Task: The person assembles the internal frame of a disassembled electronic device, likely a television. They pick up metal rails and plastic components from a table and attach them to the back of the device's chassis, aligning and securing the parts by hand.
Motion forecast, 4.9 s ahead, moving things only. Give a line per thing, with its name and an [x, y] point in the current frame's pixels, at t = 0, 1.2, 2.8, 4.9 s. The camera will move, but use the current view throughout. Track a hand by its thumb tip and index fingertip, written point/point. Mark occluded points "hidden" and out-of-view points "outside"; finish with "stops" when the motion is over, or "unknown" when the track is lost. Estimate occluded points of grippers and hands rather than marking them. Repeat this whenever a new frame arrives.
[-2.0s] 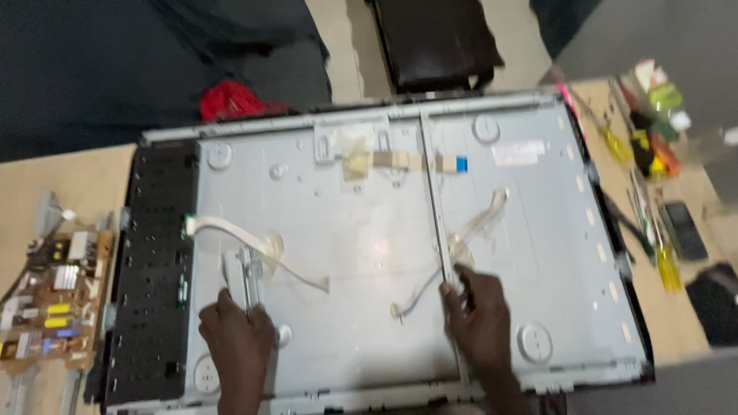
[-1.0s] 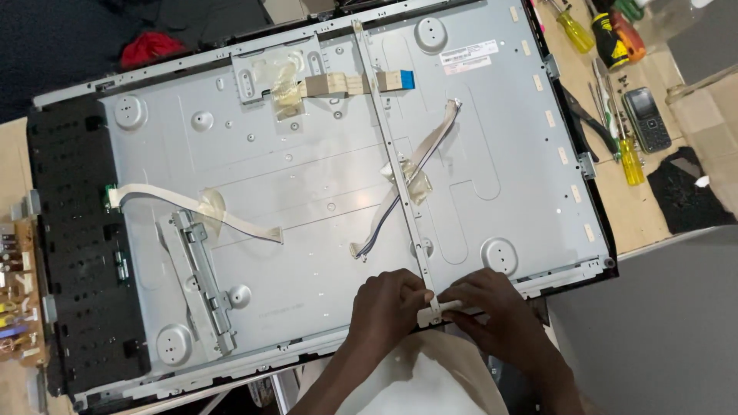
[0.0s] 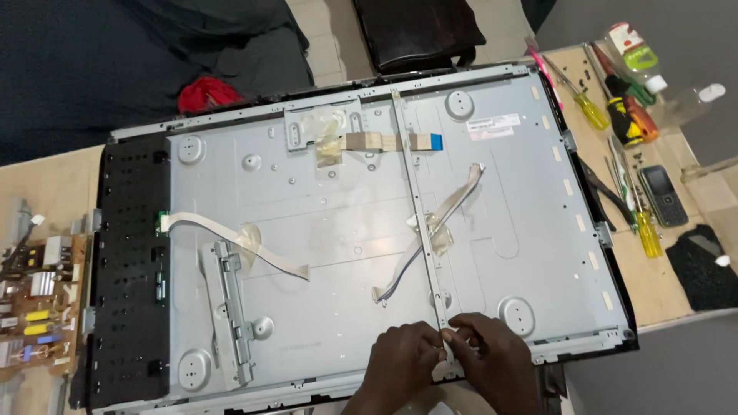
metal rail with tabs: hidden outside [9, 396] hidden
brown power supply circuit board: [37, 305] [37, 305] [40, 309] [25, 317]
left hand: [438, 357]/[439, 355] [221, 327]/[211, 323] [62, 396]/[50, 392] unknown
right hand: [448, 335]/[453, 326] [453, 297]/[455, 296] [58, 331]/[73, 302] [55, 314]/[82, 313]

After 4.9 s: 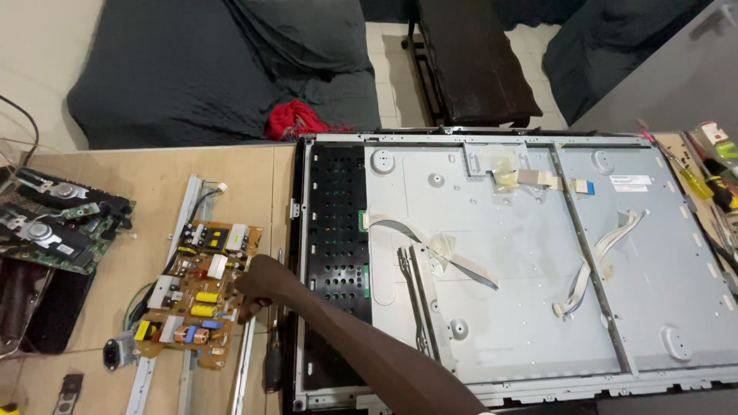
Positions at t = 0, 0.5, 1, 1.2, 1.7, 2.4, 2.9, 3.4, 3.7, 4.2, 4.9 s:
metal rail with tabs: hidden hidden [317, 237] [443, 214] [527, 244] [529, 257] [543, 255] [566, 249] [570, 245] [611, 239] [635, 254]
right hand: [237, 291]/[247, 295] [240, 289]/[252, 294] [341, 266]/[335, 265] [451, 268]/[446, 268] [522, 343]/[526, 308] [529, 340]/[527, 318] [539, 340]/[538, 318] [557, 332]/[554, 312] [561, 331]/[557, 310] [597, 334]/[604, 304] [626, 329]/[625, 308]

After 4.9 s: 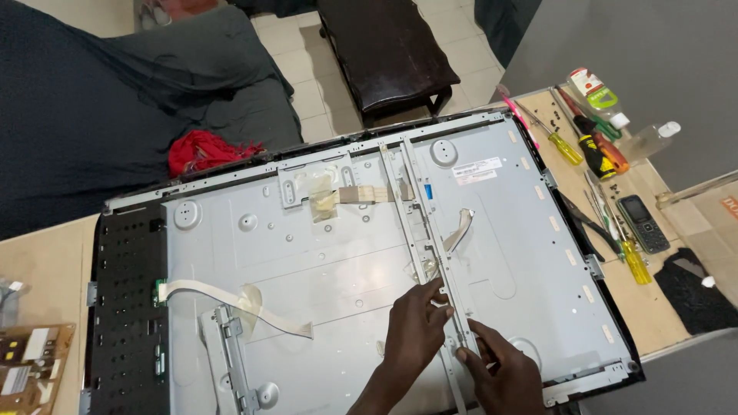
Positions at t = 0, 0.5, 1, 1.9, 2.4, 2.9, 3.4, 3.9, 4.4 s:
metal rail with tabs: [444, 271] [443, 269] [443, 267] [503, 252] [458, 247] [440, 259] [426, 262] [447, 257] [438, 285]
left hand: [448, 311]/[447, 299] [444, 312]/[447, 282] [441, 315]/[446, 286] [438, 325]/[443, 309] [440, 349]/[443, 332] [435, 358]/[442, 340] [406, 407]/[413, 395] [387, 408]/[392, 390] [253, 413]/[256, 398]
right hand: [461, 351]/[469, 322] [462, 342]/[471, 316] [463, 340]/[470, 316] [512, 348]/[522, 314] [473, 340]/[484, 308] [463, 337]/[471, 309] [446, 349]/[458, 313] [458, 350]/[471, 314] [446, 364]/[462, 330]

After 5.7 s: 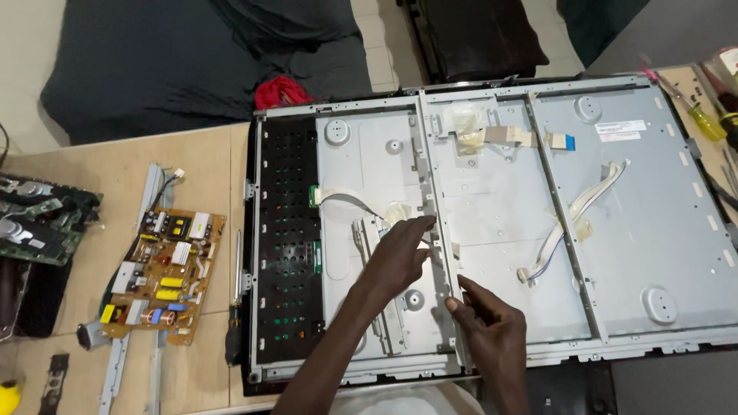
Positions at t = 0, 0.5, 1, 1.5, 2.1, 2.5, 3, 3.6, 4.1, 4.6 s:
metal rail with tabs: [442, 228] [480, 231] [440, 227] [437, 225] stops
left hand: [426, 255]/[433, 223] [417, 254]/[437, 227] [409, 242]/[420, 231] [413, 244]/[422, 231] [409, 244]/[419, 233] [414, 245]/[420, 233] [414, 245]/[421, 234] [416, 245]/[420, 235] [415, 246]/[422, 236] [412, 248]/[424, 229]
right hand: [449, 302]/[461, 277] [482, 305]/[497, 280] [449, 298]/[461, 275] [445, 297]/[456, 275] [441, 293]/[452, 269] [434, 296]/[444, 275] stops

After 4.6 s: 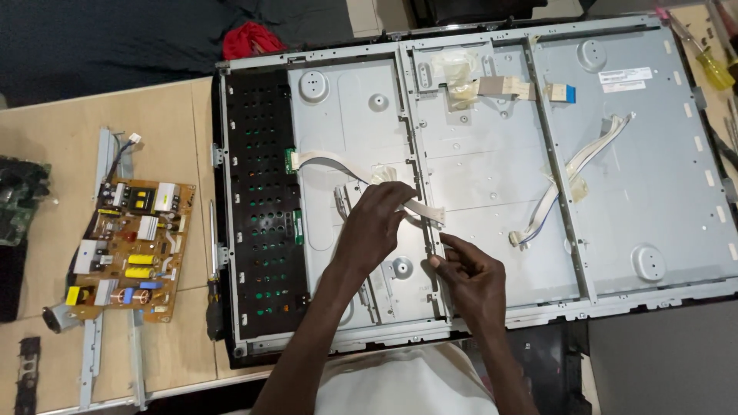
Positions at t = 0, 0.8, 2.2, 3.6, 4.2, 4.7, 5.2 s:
wide metal channel rail: [97, 267] [97, 267] [97, 267] [109, 264] [125, 241] [83, 305] [75, 353]
slim metal rail with tape: [134, 294] [134, 294] [134, 294] [134, 294] [127, 266] [66, 330] [73, 359]
brown power supply circuit board: [133, 249] [133, 249] [133, 249] [122, 253] [137, 248] [122, 230] [122, 223]
left hand: [404, 213]/[416, 193] [450, 328]/[437, 305] [272, 296]/[271, 278] [107, 345]/[97, 350] [150, 328]/[135, 335] [66, 381]/[80, 383] outside
right hand: [428, 260]/[438, 236] [433, 256]/[440, 234] [453, 261]/[461, 239] [140, 309]/[143, 281] [175, 286]/[159, 265] [163, 264]/[152, 245] [153, 257]/[145, 241]

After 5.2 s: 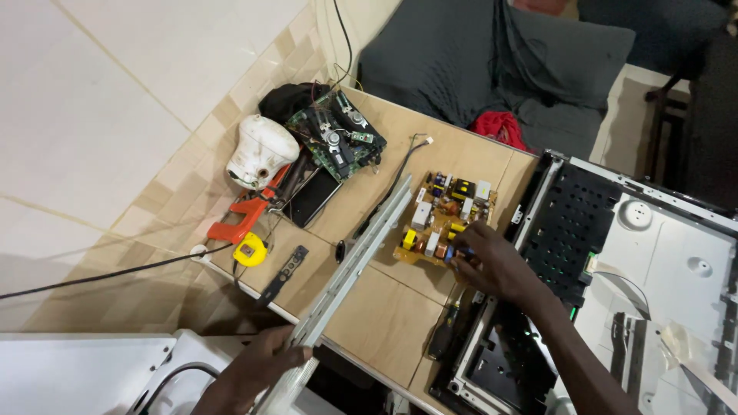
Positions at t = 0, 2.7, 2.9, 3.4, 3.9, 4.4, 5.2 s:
wide metal channel rail: [340, 282] hidden hidden outside outside outside outside
slim metal rail with tape: [345, 288] outside outside outside outside outside outside
brown power supply circuit board: [446, 221] [671, 290] stops
right hand: [452, 260]/[448, 243] outside outside outside outside outside outside

